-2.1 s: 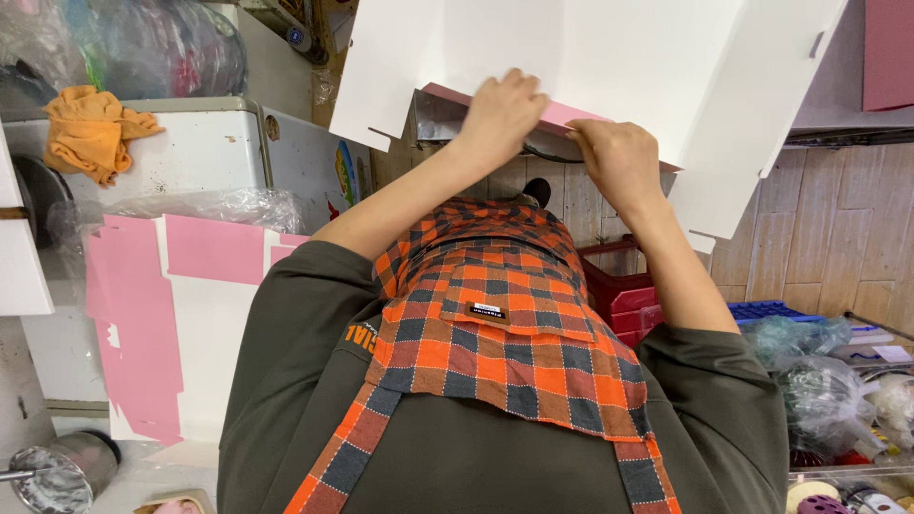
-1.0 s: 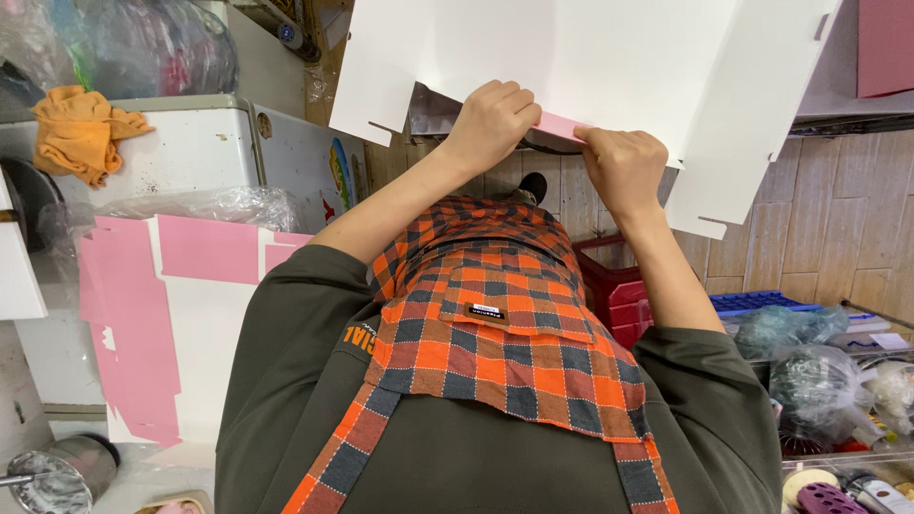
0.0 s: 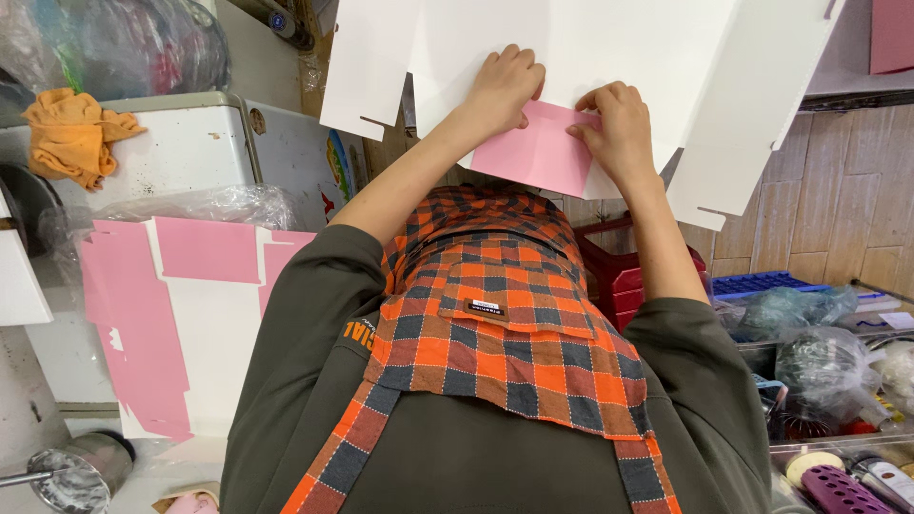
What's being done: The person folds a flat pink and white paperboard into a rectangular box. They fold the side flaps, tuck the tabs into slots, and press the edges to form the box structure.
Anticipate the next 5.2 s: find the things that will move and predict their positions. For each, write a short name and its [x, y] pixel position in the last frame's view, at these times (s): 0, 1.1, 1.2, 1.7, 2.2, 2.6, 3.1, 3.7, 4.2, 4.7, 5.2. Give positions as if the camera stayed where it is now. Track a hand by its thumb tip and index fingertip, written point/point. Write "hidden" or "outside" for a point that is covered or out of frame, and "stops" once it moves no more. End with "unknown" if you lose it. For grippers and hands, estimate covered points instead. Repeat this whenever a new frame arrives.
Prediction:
left hand: [524, 123]/[532, 94] [535, 136]/[544, 128] [533, 140]/[544, 129] [535, 154]/[548, 129] [529, 116]/[532, 110] [513, 105]/[511, 111] [540, 97]/[537, 101] [539, 118]/[535, 119] [530, 124]/[532, 120] [530, 155]/[539, 114] [533, 165]/[528, 115]
right hand: [568, 131]/[582, 110] [583, 128]/[590, 137] [583, 131]/[589, 138] [594, 143]/[589, 128] [599, 127]/[596, 116] [586, 110]/[588, 112] [579, 112]/[585, 111] [569, 119]/[574, 119] [578, 138]/[572, 121] [586, 135]/[578, 113] [582, 130]/[577, 117]

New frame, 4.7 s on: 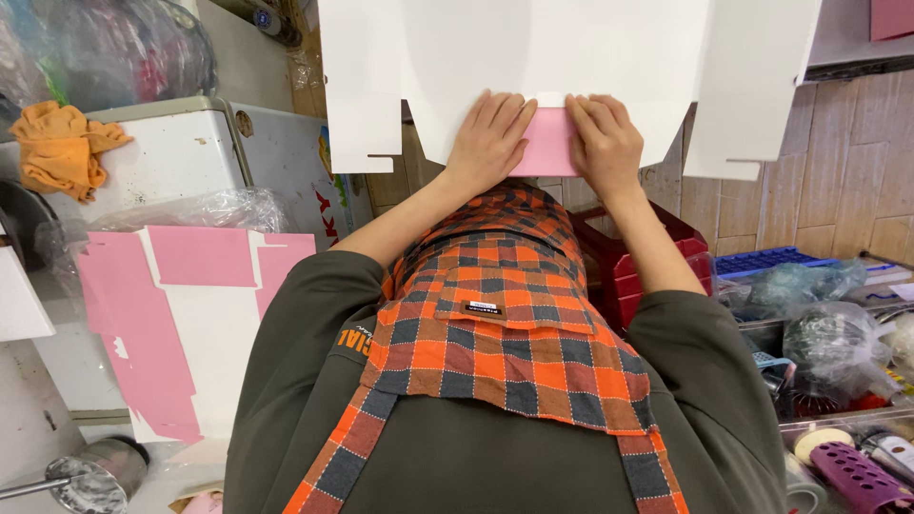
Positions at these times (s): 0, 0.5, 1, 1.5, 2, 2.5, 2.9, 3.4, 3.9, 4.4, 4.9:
pink and white paperboard box: [560, 60] [557, 49] [614, 57] [620, 34] [582, 45] [574, 58] [572, 56] [577, 32] stops
left hand: [523, 143]/[530, 100] [527, 153]/[519, 102] [497, 81]/[475, 63] [469, 13]/outside [479, 102]/[494, 43] [437, 187]/[497, 113] [457, 180]/[488, 136] [483, 68]/[475, 48] [535, 97]/[520, 11] [551, 81]/[550, 14] [547, 83]/[541, 57]
right hand: [579, 119]/[570, 97] [575, 114]/[569, 101] [518, 120]/[506, 72] [493, 110]/[463, 38] [493, 1]/outside [561, 61]/[538, 9] [600, 220]/[589, 151] [610, 109]/[637, 69] [547, 109]/[594, 36] [570, 78]/[591, 31] [571, 79]/[588, 63]

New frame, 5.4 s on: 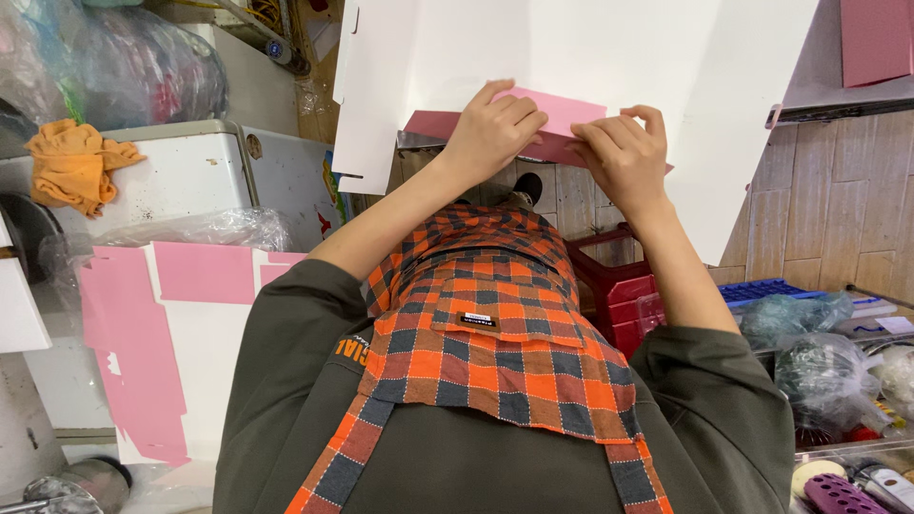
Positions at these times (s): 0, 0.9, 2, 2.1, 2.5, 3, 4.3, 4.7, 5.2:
pink and white paperboard box: [568, 74] [562, 81] [558, 102] [560, 103] [560, 107] [563, 106] [569, 72] [598, 77] [598, 87]
left hand: [541, 132]/[533, 119] [509, 159]/[498, 152] [506, 150]/[507, 140] [507, 148]/[508, 141] [515, 148]/[512, 151] [516, 166]/[526, 155] [371, 53]/[366, 44] [466, 61]/[425, 16] [456, 71]/[430, 28]
right hand: [572, 137]/[583, 130] [573, 175]/[583, 170] [558, 171]/[564, 155] [561, 167]/[562, 155] [568, 165]/[574, 170] [570, 167]/[570, 164] [565, 195]/[547, 153] [538, 213]/[531, 165] [523, 258]/[523, 224]

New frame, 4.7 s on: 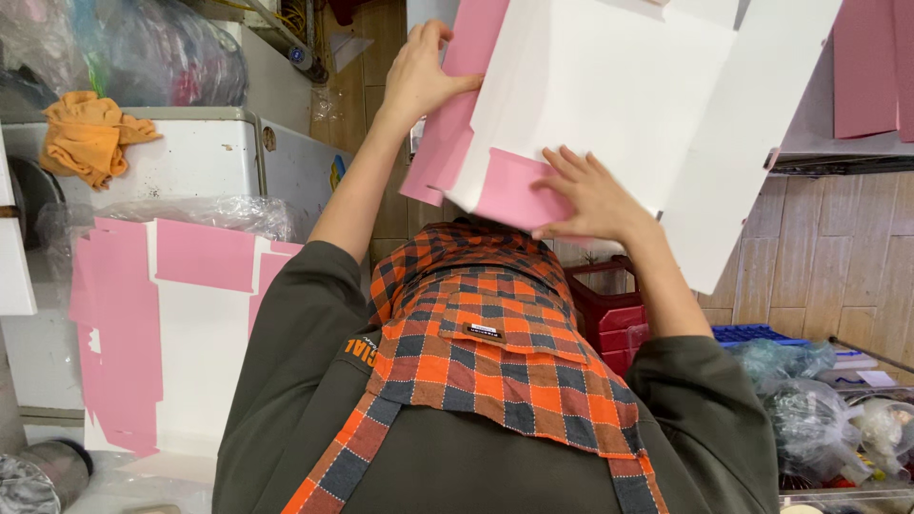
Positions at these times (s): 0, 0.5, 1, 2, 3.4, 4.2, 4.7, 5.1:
pink and white paperboard box: [607, 107] [606, 116] [611, 121] [562, 115] [528, 119] [501, 98] [503, 105] [502, 109]
left hand: [482, 80]/[448, 34] [471, 89]/[451, 47] [499, 82]/[512, 6] [517, 90]/[522, 73] [509, 229]/[487, 241] [609, 100]/[649, 59] [618, 112]/[644, 70] [636, 105]/[640, 115]
right hand: [539, 232]/[536, 185] [521, 273]/[523, 240] [662, 206]/[683, 181] [609, 143]/[650, 87] [557, 209]/[573, 163] [500, 181]/[524, 169] [502, 202]/[541, 151] [496, 203]/[532, 155]

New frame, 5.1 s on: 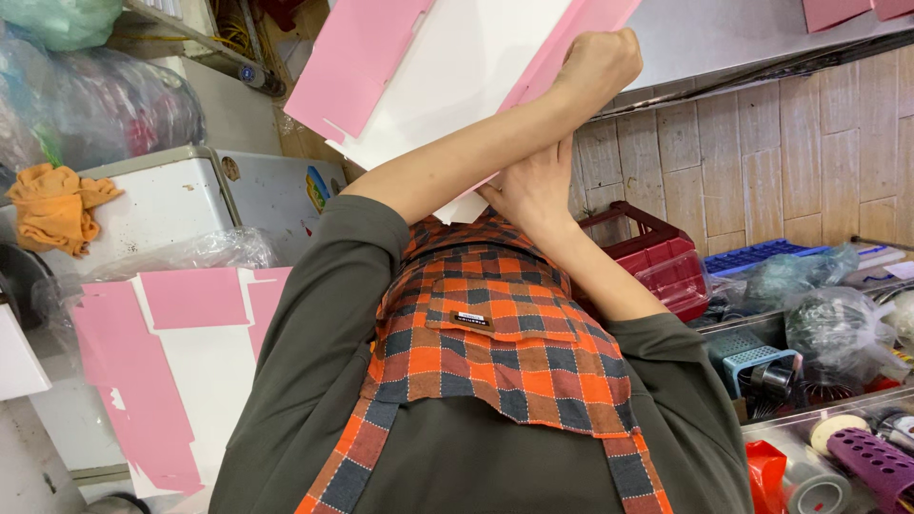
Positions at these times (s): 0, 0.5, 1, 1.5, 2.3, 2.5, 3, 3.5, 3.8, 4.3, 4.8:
pink and white paperboard box: [457, 83] [455, 83] [459, 83] [486, 88] [488, 96] [491, 97] [499, 90] [507, 81] [511, 83] [509, 84] [515, 79]
left hand: [595, 46]/[601, 55] [539, 110]/[552, 122] [572, 131]/[553, 121] [402, 171]/[401, 101] [376, 169]/[382, 116] [379, 167]/[397, 126] [405, 142]/[396, 131] [439, 84]/[435, 48] [455, 87]/[474, 47] [450, 87]/[477, 48] [478, 111]/[515, 101]
right hand: [473, 181]/[497, 124] [484, 177]/[507, 146] [500, 191]/[514, 170] [555, 191]/[549, 158] [554, 159]/[551, 149] [552, 153]/[552, 145] [550, 155]/[552, 149] [554, 124]/[569, 131] [549, 123]/[564, 128] [545, 127]/[558, 127] [533, 129]/[540, 106]

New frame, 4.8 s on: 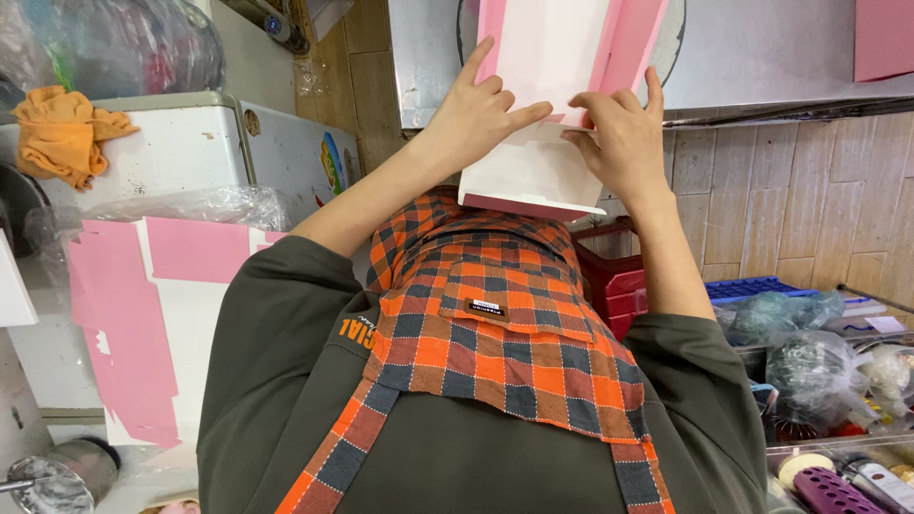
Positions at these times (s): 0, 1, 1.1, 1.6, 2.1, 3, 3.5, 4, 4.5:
pink and white paperboard box: [554, 79] [555, 89] [554, 88] [560, 91] [564, 94] [559, 111] [550, 104] [534, 115] [519, 111]
left hand: [511, 105]/[550, 102] [490, 180]/[480, 152] [491, 176]/[479, 145] [486, 160]/[476, 127] [476, 155]/[464, 117] [483, 189]/[514, 178] [453, 161]/[496, 172] [518, 238]/[557, 157] [568, 193]/[583, 144]
right hand: [563, 132]/[574, 110] [574, 143]/[592, 124] [617, 131]/[643, 103] [586, 185]/[623, 152] [580, 210]/[613, 163] [565, 234]/[580, 191] [570, 216]/[586, 165] [565, 213]/[603, 151] [558, 201]/[582, 164]

